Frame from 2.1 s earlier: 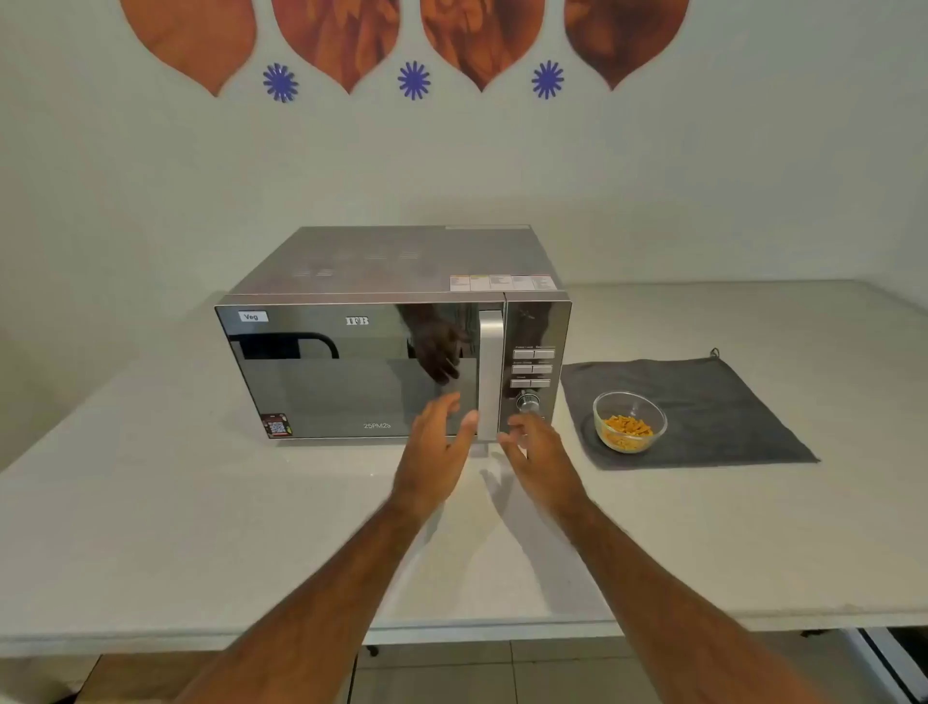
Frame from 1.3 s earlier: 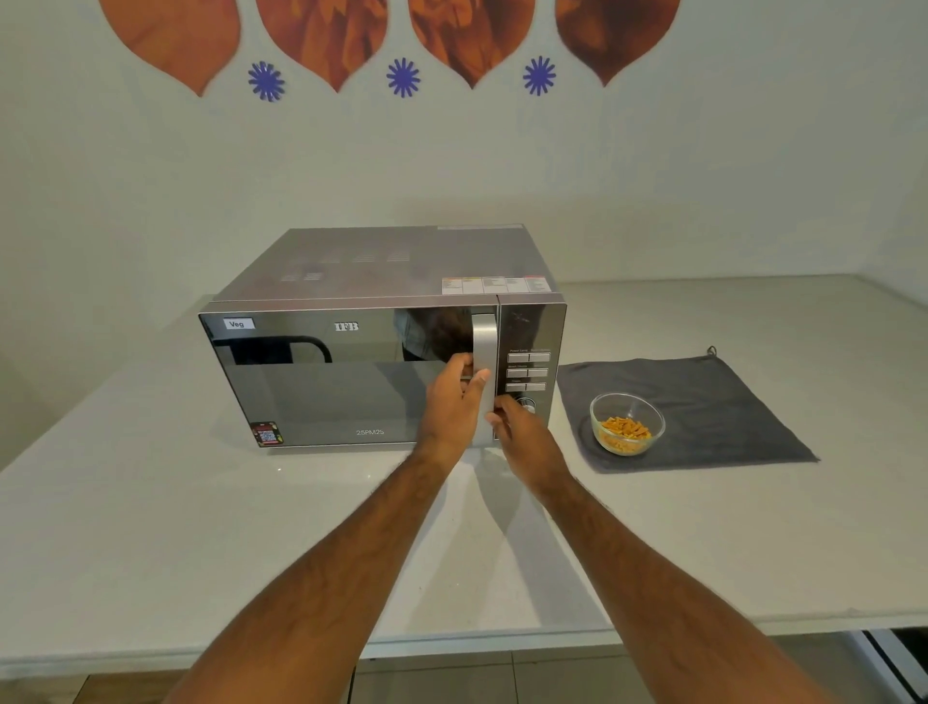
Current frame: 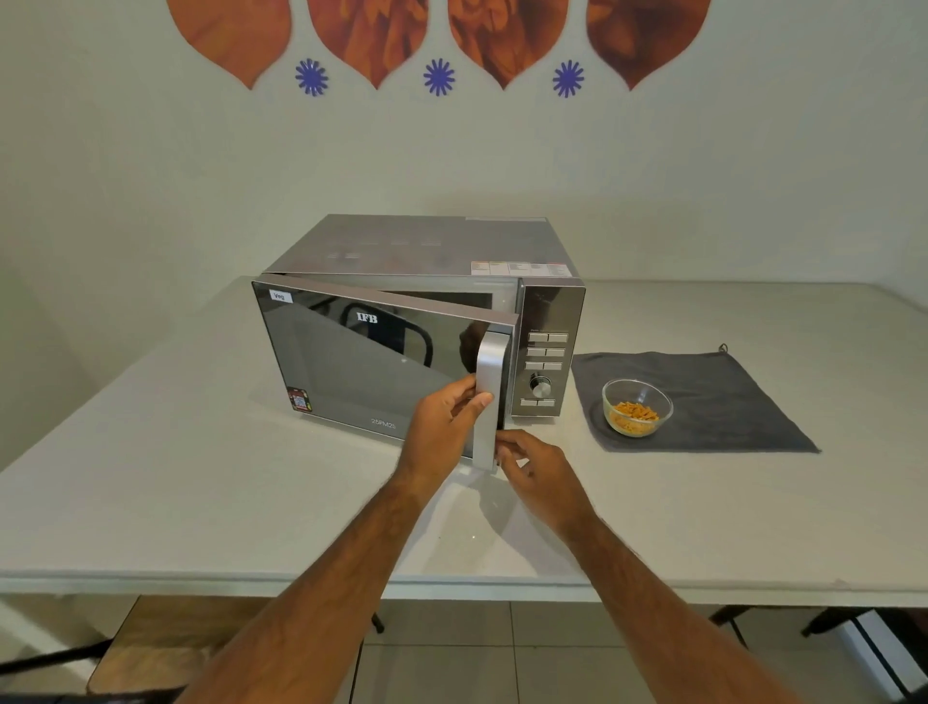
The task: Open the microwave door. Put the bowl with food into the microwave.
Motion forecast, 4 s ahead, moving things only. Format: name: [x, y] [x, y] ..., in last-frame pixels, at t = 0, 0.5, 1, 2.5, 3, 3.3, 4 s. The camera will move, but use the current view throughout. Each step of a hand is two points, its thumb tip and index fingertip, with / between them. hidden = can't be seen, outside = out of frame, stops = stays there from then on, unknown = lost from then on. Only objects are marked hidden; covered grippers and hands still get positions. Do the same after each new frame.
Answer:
mirrored microwave door with silver handle: [383, 372] [367, 384] [343, 402] [207, 444] [192, 441] stops
left hand: [485, 395]/[480, 376] [452, 450]/[447, 415] [373, 501]/[373, 464] outside [345, 416]/[294, 358] [423, 464]/[387, 425] [445, 506]/[413, 464]
right hand: [500, 449]/[492, 437] [500, 478]/[499, 463] [462, 492]/[479, 451] [444, 506]/[470, 458] [447, 504]/[473, 458] [449, 505]/[473, 460] [458, 499]/[479, 458]

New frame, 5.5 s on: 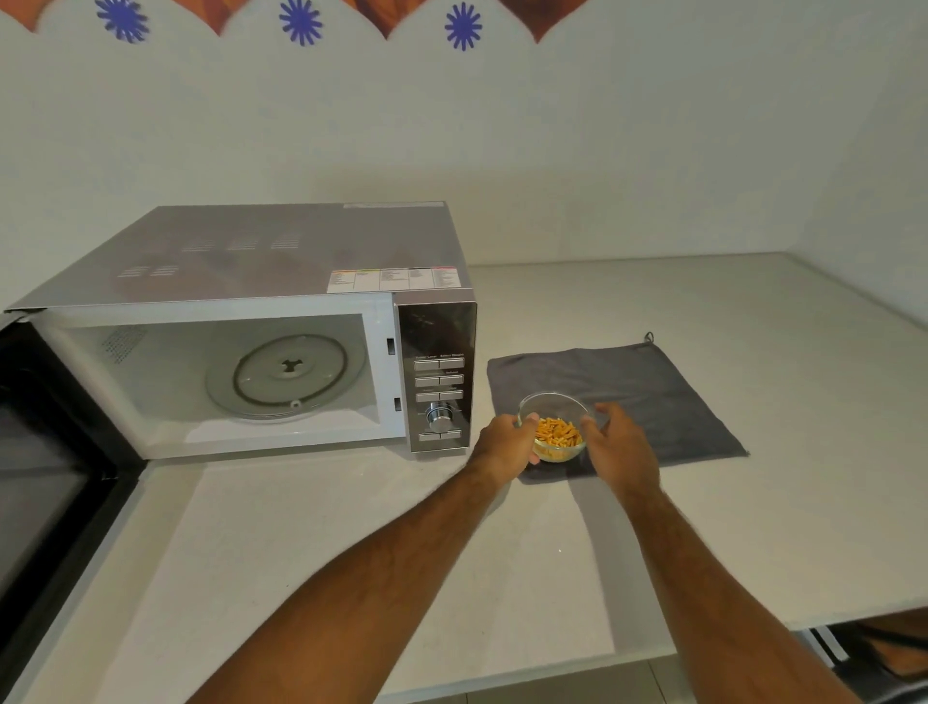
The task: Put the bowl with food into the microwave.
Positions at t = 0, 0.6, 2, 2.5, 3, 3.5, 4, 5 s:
glass bowl of orange food: [555, 427] [558, 435] [294, 455] [263, 401] [272, 367] [278, 361] [276, 361] [255, 377]
left hand: [532, 411]/[530, 433] [527, 430]/[527, 446] [264, 455]/[278, 476] [237, 404]/[250, 417] [247, 370]/[249, 372] [252, 360]/[261, 374] [246, 350]/[255, 375] [245, 448]/[262, 463]
right hand: [586, 417]/[595, 412] [597, 426]/[593, 442] [347, 426]/[346, 430] [310, 383]/[308, 393] [309, 351]/[312, 351] [310, 343]/[315, 348] [312, 342]/[312, 351] [343, 438]/[344, 462]

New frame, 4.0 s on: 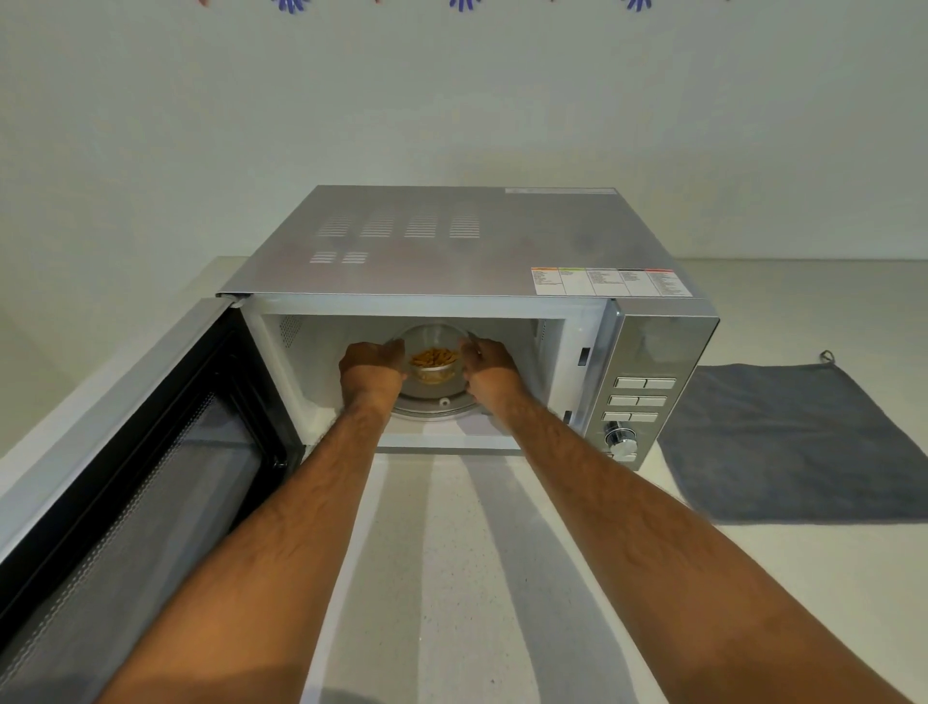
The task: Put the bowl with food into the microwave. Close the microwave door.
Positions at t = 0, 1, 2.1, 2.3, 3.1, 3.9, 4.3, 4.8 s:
mirrored microwave door with silver handle: [138, 515] [138, 515] [138, 515] [138, 515] [169, 528] [332, 479] [370, 441] [392, 405]
glass bowl of orange food: [434, 357] [435, 379] [435, 379] [435, 379] [435, 379] [435, 379] [435, 379] hidden
left hand: [396, 340]/[400, 366] [413, 451]/[426, 467] [492, 579]/[470, 507] [358, 564]/[338, 488] outside outside/[244, 684] [480, 652]/[501, 617] [582, 491]/[575, 473]
right hand: [464, 337]/[457, 346] [511, 450]/[506, 475] [511, 605]/[544, 531] [510, 605]/[543, 531] [511, 606]/[542, 530] [533, 587]/[545, 532] [583, 554]/[575, 544] [612, 535]/[592, 533]

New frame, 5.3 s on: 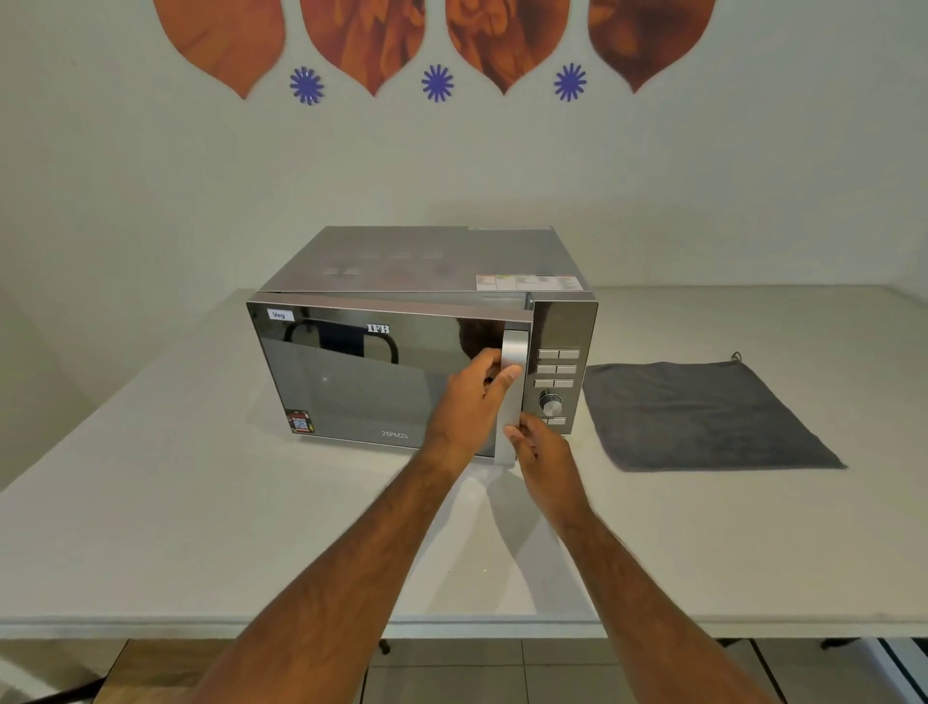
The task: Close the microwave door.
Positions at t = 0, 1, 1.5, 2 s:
left hand: [514, 367]/[509, 357] [518, 348]/[510, 337] [517, 345]/[508, 332] [506, 361]/[503, 337]
right hand: [508, 424]/[505, 425] [512, 403]/[512, 399] stops

